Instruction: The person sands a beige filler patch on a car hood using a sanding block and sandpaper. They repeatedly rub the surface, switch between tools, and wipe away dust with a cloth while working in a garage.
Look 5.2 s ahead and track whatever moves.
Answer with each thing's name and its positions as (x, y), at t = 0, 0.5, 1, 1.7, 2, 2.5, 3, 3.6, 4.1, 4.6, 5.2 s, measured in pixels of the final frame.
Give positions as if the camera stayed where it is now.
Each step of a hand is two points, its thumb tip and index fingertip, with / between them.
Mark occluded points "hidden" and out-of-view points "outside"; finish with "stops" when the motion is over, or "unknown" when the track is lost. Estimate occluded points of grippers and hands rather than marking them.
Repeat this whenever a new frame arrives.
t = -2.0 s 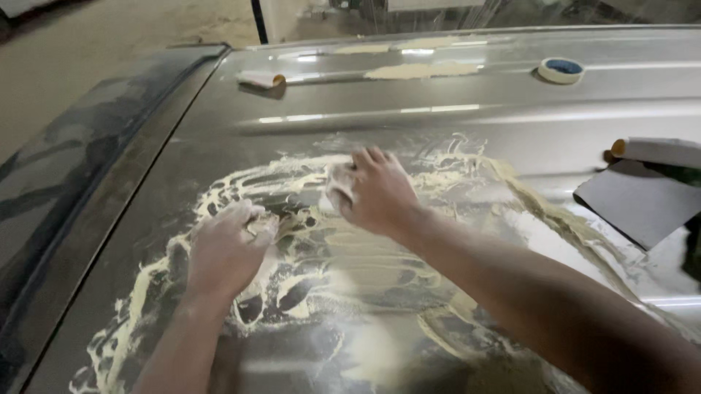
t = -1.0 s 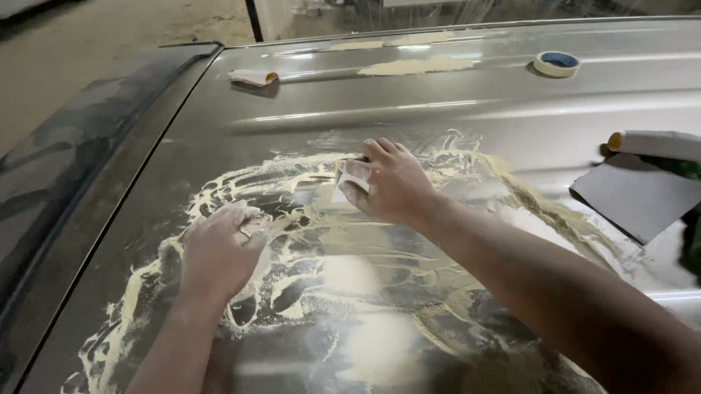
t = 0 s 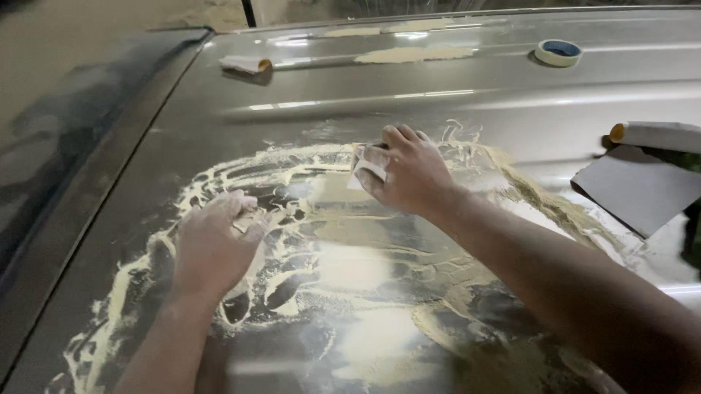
dark sanding block wrapped in white sandpaper: (377, 167) (378, 180) (494, 148) (468, 156) (468, 159) (434, 152) (417, 141) (410, 139) (347, 170) (315, 179) (314, 182)
left hand: (262, 219)/(245, 207) (277, 221)/(249, 182) (428, 238)/(373, 180) (394, 218)/(342, 179) (390, 217)/(335, 176) (411, 222)/(370, 172) (356, 200)/(293, 173) (381, 207)/(335, 180) (295, 172)/(272, 161) (269, 162)/(271, 172) (278, 161)/(277, 168)
right hand: (361, 178)/(367, 157) (352, 186)/(359, 167) (519, 103)/(496, 120) (489, 110)/(467, 133) (484, 112)/(464, 141) (438, 102)/(419, 125) (421, 91)/(395, 121) (416, 88)/(390, 115) (325, 178)/(334, 149) (290, 181)/(302, 152) (301, 181)/(304, 176)

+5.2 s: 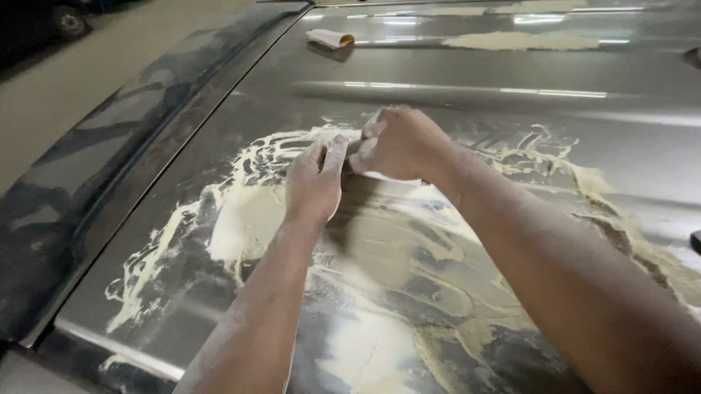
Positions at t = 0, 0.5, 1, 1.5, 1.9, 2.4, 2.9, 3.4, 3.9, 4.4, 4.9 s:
dark sanding block wrapped in white sandpaper: (372, 166) (378, 158) (366, 180) (354, 173) (359, 168) (356, 171) (354, 168) (355, 168) (356, 167) (359, 167) (361, 171)
left hand: (338, 138)/(338, 145) (337, 142)/(339, 147) (351, 152)/(312, 141) (348, 164)/(312, 120) (391, 205)/(330, 131) (371, 200)/(324, 148) (363, 197)/(320, 152) (366, 191)/(321, 150) (375, 182)/(331, 150) (378, 207)/(327, 151) (361, 208)/(342, 145)
right hand: (360, 162)/(366, 158) (359, 153)/(374, 129) (378, 141)/(370, 125) (381, 140)/(368, 125) (390, 145)/(381, 134) (389, 161)/(386, 146) (393, 166)/(396, 152) (396, 160)/(398, 149) (393, 164)/(398, 146) (397, 170)/(390, 150) (399, 187)/(385, 143)

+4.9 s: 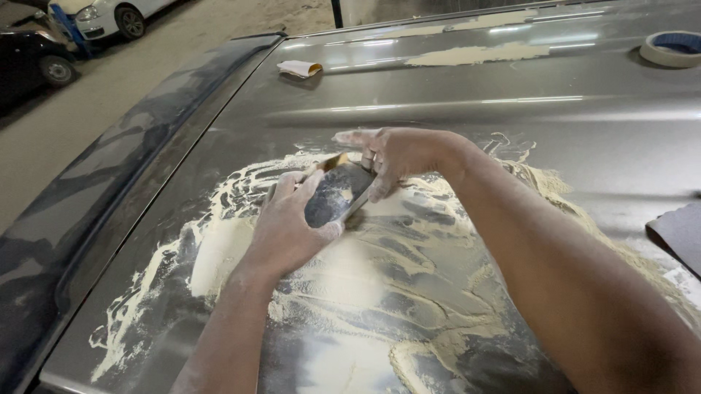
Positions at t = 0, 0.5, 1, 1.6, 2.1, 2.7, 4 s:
dark sanding block wrapped in white sandpaper: (336, 194) (333, 193) (360, 167) (373, 171) (372, 170) (369, 171) (361, 170)
left hand: (337, 230)/(315, 171) (329, 225)/(310, 170) (346, 192)/(346, 150) (344, 195)/(355, 157) (333, 185)/(336, 146) (342, 195)/(337, 124) (330, 180)/(349, 138)
right hand: (374, 205)/(358, 164) (372, 213)/(338, 158) (379, 187)/(380, 141) (392, 197)/(401, 144) (416, 178)/(410, 139) (401, 194)/(401, 144) (385, 191)/(383, 142)

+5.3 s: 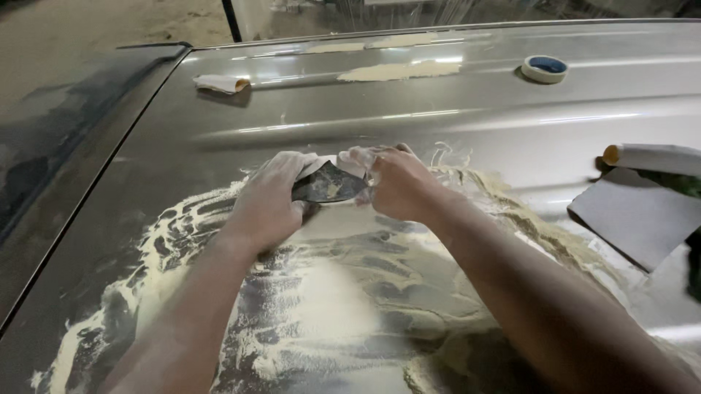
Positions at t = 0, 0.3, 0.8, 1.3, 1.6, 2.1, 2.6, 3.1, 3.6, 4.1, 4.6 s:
dark sanding block wrapped in white sandpaper: (330, 183) (337, 181) (342, 186) (332, 181) (320, 181) (313, 189) (312, 181) (311, 188) (309, 183) (309, 189) (313, 183)
left hand: (297, 197)/(312, 156) (321, 198)/(319, 150) (323, 211)/(322, 173) (304, 197)/(311, 163) (295, 201)/(304, 165) (290, 216)/(296, 177) (286, 201)/(289, 162) (277, 212)/(288, 184) (276, 201)/(287, 165) (273, 210)/(288, 175) (281, 198)/(296, 160)
right hand: (359, 199)/(346, 148) (366, 199)/(345, 155) (368, 205)/(356, 157) (371, 192)/(349, 148) (356, 199)/(339, 156) (346, 210)/(334, 165) (342, 200)/(332, 157) (335, 208)/(329, 159) (334, 202)/(331, 148) (337, 211)/(340, 174) (338, 198)/(333, 158)

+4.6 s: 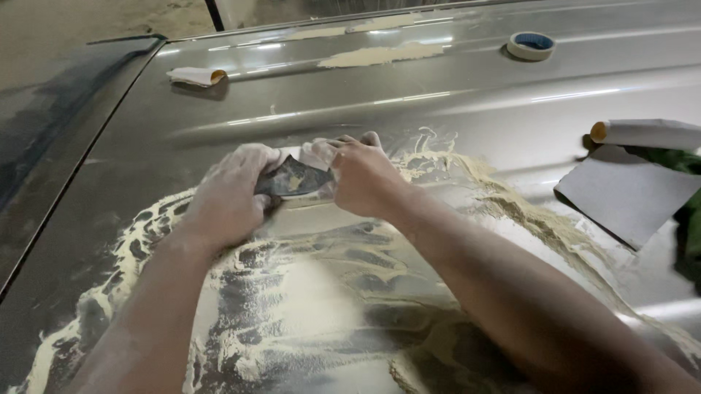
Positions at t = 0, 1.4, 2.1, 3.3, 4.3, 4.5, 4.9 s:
dark sanding block wrapped in white sandpaper: (295, 176) (298, 178) (303, 181) (376, 131) (352, 142) (313, 187) (309, 183)
left hand: (261, 194)/(275, 153) (263, 196)/(276, 159) (273, 200)/(283, 176) (329, 280)/(308, 210) (333, 232)/(305, 221) (239, 204)/(209, 173) (242, 198)/(221, 173)
right hand: (321, 190)/(315, 149) (331, 187)/(322, 149) (334, 197)/(323, 147) (385, 163)/(400, 109) (347, 174)/(343, 121) (321, 216)/(298, 174) (295, 215)/(301, 192)

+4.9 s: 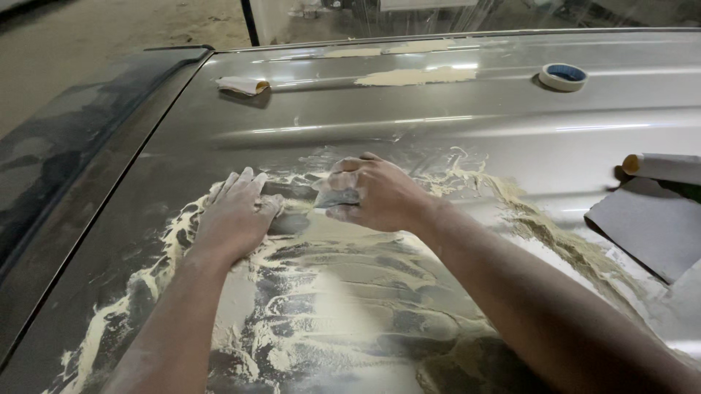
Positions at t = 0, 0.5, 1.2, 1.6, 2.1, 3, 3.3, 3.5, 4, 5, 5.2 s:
dark sanding block wrapped in white sandpaper: (343, 193) (333, 186) (330, 190) (329, 190) (335, 189) (325, 188) (322, 188) (322, 194) (321, 193) (317, 197) (318, 187)
right hand: (328, 221)/(334, 201) (320, 211)/(318, 191) (321, 211)/(323, 196) (324, 212)/(311, 195) (327, 214)/(332, 200) (320, 213)/(328, 202) (316, 212)/(331, 194) (311, 216)/(317, 203) (310, 212)/(313, 201) (317, 213)/(339, 212) (312, 212)/(336, 200)

